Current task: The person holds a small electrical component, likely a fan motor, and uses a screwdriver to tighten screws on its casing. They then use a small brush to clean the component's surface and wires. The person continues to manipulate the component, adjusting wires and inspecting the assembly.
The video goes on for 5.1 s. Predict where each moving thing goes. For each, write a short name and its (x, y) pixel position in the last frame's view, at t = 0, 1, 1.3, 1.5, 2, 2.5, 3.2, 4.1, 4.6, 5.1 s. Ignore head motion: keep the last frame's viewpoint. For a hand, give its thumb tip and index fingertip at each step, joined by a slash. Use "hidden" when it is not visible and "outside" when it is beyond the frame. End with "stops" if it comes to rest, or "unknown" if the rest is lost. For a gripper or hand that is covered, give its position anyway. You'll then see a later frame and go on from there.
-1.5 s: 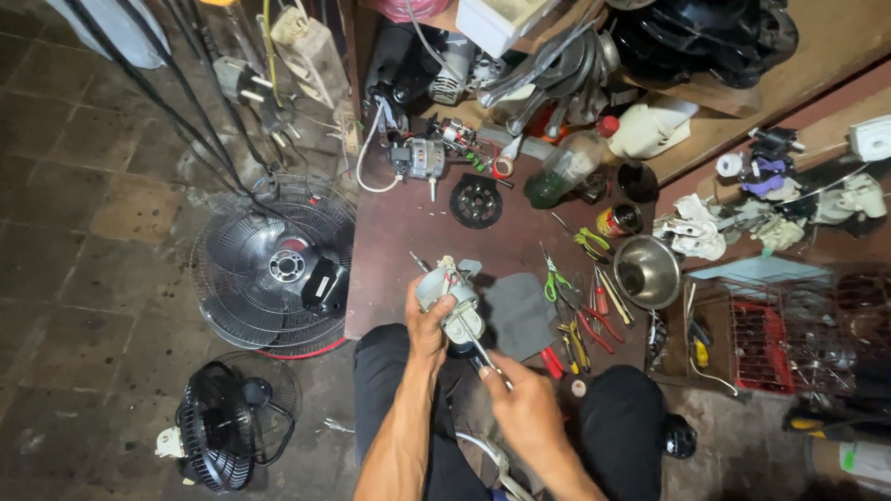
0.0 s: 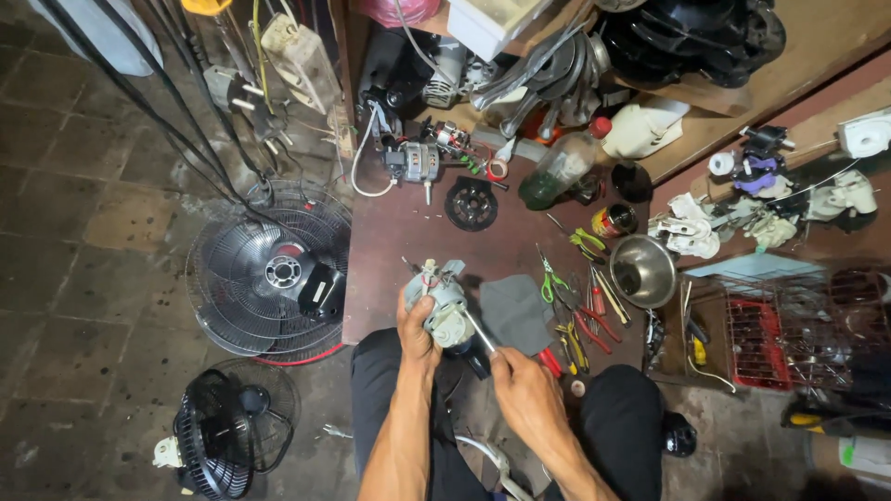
screwdriver with orange-red handle: (489, 344) (495, 346) (493, 344) (488, 342) (485, 337) (525, 320) hidden hidden (525, 292) (548, 330)
left hand: (431, 301)/(425, 281) (437, 304)/(428, 284) (437, 303)/(428, 284) (437, 305)/(429, 287) (441, 306)/(430, 285) (409, 291)/(413, 274) (452, 311)/(435, 286) (460, 309)/(444, 285) (444, 299)/(438, 285) (407, 286)/(428, 273)
right hand: (498, 356)/(491, 358) (496, 362)/(503, 342) (496, 361)/(497, 345) (495, 354)/(499, 364) (493, 340)/(496, 373) (537, 331)/(527, 327) (472, 233)/(466, 227) (429, 254)/(441, 250) (520, 270)/(524, 267) (575, 334)/(574, 332)

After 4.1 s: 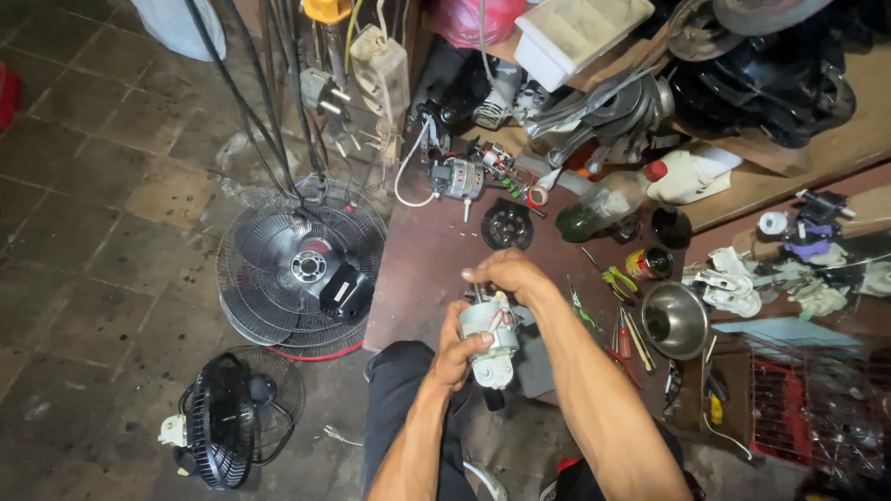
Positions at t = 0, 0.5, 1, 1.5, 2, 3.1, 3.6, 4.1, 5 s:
grey fan motor with white gearbox: (490, 334) (488, 327) (473, 323) (472, 323) (481, 326) (485, 328) (488, 329) (496, 335) (490, 330)
screwdriver with orange-red handle: hidden (559, 327) (573, 370) stops
red toothbrush: hidden hidden hidden hidden hidden (541, 355) (574, 342) (545, 342) (548, 387)
grey sandpaper sheet: (535, 362) (535, 362) (535, 362) (535, 362) (535, 362) (554, 317) stops
black fan neck bracket: (491, 392) (497, 387) (506, 381) (506, 375) (510, 383) (506, 389) (499, 392) stops
left hand: (495, 335)/(479, 308) (478, 322)/(472, 307) (444, 304)/(465, 293) (440, 306)/(465, 294) (450, 307)/(469, 298) (466, 318)/(470, 308) (476, 320)/(467, 308) (492, 324)/(480, 311) (479, 327)/(464, 311)
right hand: (467, 274)/(479, 272) (558, 304)/(561, 302) (600, 377)/(598, 374) (543, 445)/(532, 441) (556, 412)/(578, 401) (547, 387)/(551, 362) (596, 359)/(585, 343) (567, 349)/(573, 350) (585, 403)/(572, 388)

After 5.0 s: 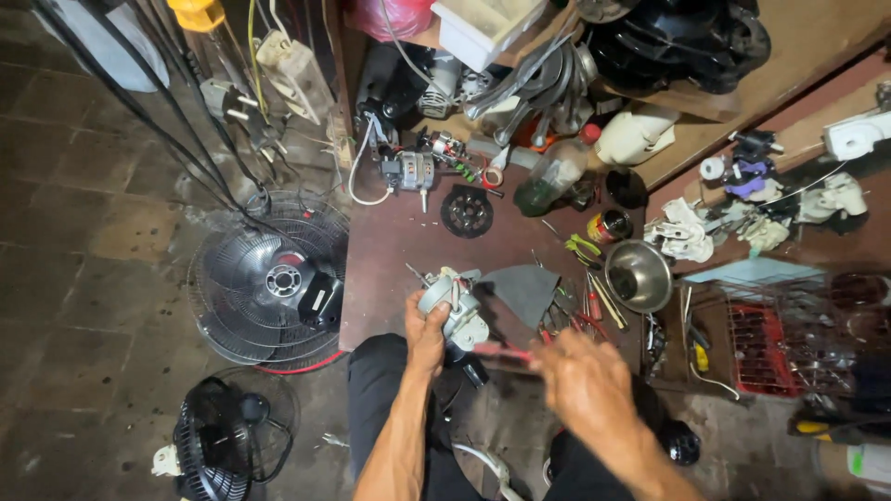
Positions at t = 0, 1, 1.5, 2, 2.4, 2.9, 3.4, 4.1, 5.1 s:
red toothbrush: (515, 354) (525, 343) (521, 330) (554, 309) (544, 311) (568, 312) stops
thin wooden stick: hidden hidden hidden hidden hidden hidden (616, 219) (640, 220) (535, 321)
left hand: (443, 307)/(430, 295) (450, 311)/(432, 298) (466, 307)/(441, 291) (443, 295)/(428, 285) (424, 302)/(414, 290) (429, 302)/(419, 291) (428, 300)/(422, 287) (432, 301)/(422, 288) (440, 297)/(426, 288)
right hand: (546, 360)/(533, 349) (546, 356)/(542, 345) (545, 337)/(542, 338) (571, 322)/(568, 315) (563, 313)/(558, 298) (629, 246)/(621, 242) (615, 226)/(616, 214) (659, 229)/(655, 219) (574, 318)/(568, 315)

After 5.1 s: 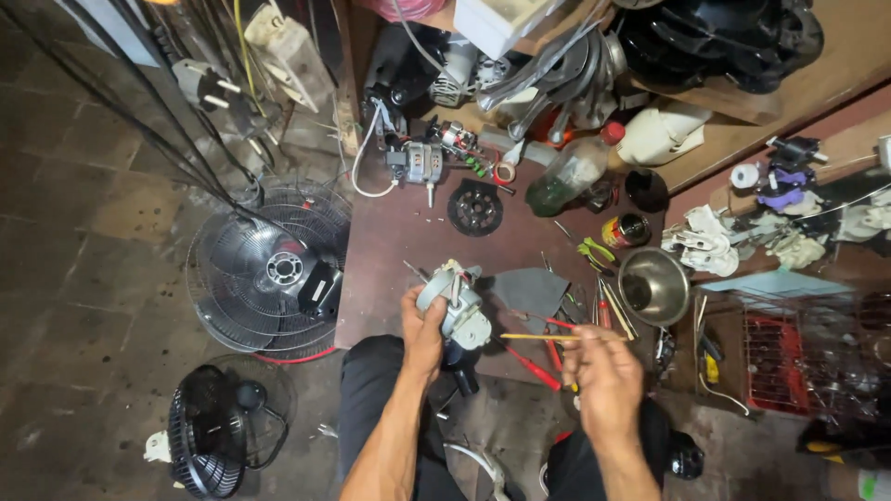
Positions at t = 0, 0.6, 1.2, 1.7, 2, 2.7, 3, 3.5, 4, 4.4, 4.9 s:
thin wooden stick: (540, 337) (500, 334) (498, 331) (495, 330) (496, 329) (499, 329) (499, 329) (588, 264) (640, 226) (652, 227) hidden
right hand: (584, 337)/(577, 333) (529, 330)/(521, 331) (526, 330)/(517, 330) (516, 332)/(511, 325) (517, 329)/(511, 325) (521, 325)/(518, 320) (523, 325)/(518, 320) (676, 240)/(677, 237) (656, 229)/(644, 226) (667, 227)/(656, 225) (676, 264)/(670, 255)

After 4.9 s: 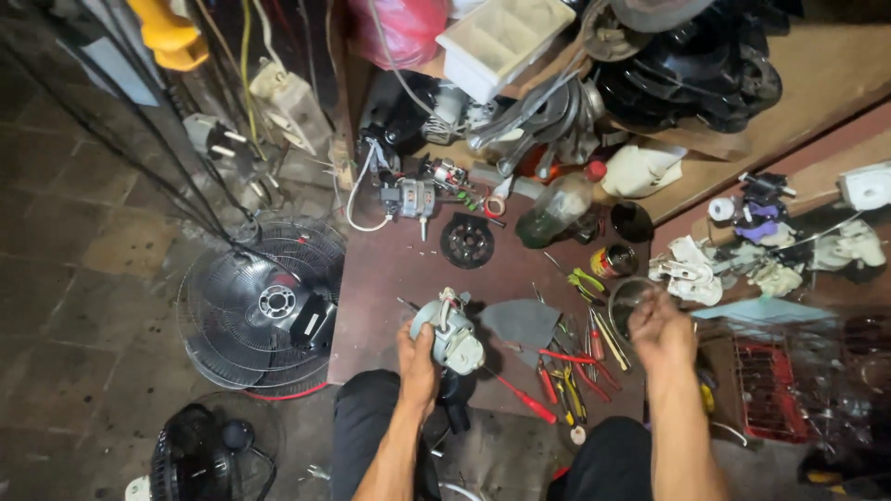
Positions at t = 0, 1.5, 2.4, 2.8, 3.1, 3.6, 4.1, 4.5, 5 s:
thin wooden stick: hidden (507, 364) (498, 366) (498, 367) (499, 366) (495, 366) (497, 365) (499, 366) (578, 301)
right hand: (664, 296)/(658, 287) (529, 365)/(517, 368) (526, 372)/(508, 371) (530, 371)/(508, 370) (536, 372)/(509, 370) (541, 374)/(506, 371) (534, 372)/(507, 370) (537, 371)/(508, 369) (596, 340)/(586, 342)

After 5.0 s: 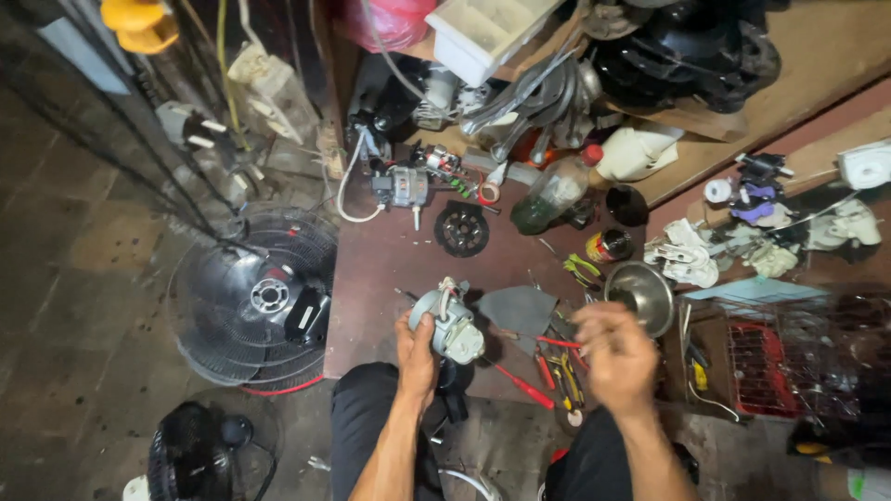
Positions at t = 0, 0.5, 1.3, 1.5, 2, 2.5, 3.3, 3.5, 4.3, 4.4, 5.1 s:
grey fan motor with white gearbox: (448, 326) (446, 325) (447, 338) (449, 346) (476, 346) (477, 357) (507, 359) (524, 355) (531, 382) (562, 432) outside
thin wooden stick: (574, 286) (620, 246) hidden hidden hidden hidden hidden hidden hidden hidden hidden
black fan neck bracket: (452, 394) (457, 386) hidden hidden hidden (453, 336) (462, 376) (462, 376) hidden hidden (533, 488)
left hand: (424, 318)/(420, 310) (421, 319)/(419, 310) (416, 333)/(427, 331) (421, 328)/(437, 328) (405, 341)/(448, 339) (460, 359)/(454, 342) (429, 371)/(476, 366) (423, 342)/(436, 356) (467, 445)/(459, 404) (427, 405)/(430, 370) (527, 487)/(527, 442)
right hand: (593, 327)/(584, 329) (633, 248)/(629, 239) (451, 387)/(491, 335) (450, 386)/(479, 346) (483, 380)/(506, 348) (474, 396)/(500, 364) (527, 365)/(528, 338) (546, 361)/(544, 340) (595, 409)/(557, 371) (624, 428)/(582, 385) outside/(640, 448)

